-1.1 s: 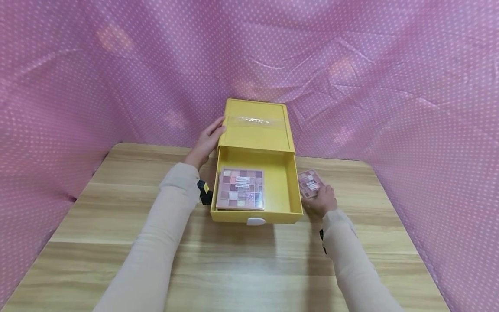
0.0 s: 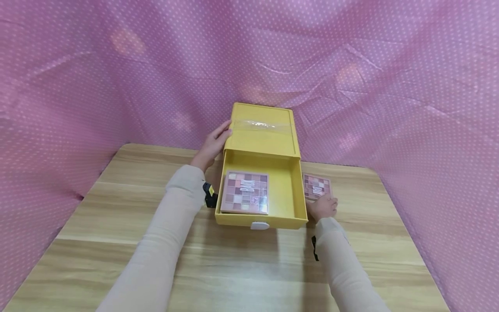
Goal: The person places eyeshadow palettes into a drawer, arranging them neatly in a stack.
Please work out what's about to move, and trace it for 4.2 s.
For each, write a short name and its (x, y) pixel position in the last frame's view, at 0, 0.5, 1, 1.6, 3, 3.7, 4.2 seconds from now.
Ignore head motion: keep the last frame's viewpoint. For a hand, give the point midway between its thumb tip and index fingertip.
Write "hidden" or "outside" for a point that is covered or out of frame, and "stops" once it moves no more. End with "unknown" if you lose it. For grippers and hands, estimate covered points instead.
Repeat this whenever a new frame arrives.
pink eyeshadow palette: (317, 188) (317, 188) (317, 188) (315, 190) (329, 164) (324, 144) (289, 149)
right hand: (313, 198) (312, 196) (314, 196) (313, 199) (329, 171) (331, 151) (300, 158)

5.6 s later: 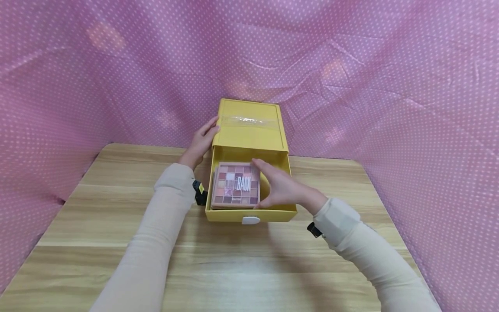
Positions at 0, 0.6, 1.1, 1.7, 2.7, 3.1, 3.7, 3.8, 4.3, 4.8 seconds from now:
yellow plastic drawer with white handle: (252, 186) (252, 186) (252, 186) (252, 186) (252, 187) (254, 186) (253, 177) (253, 175) (250, 166) (250, 160)
right hand: (251, 183) (249, 186) (253, 179) (242, 231) (243, 225) (247, 220) (247, 201) (246, 196) (244, 178) (243, 166)

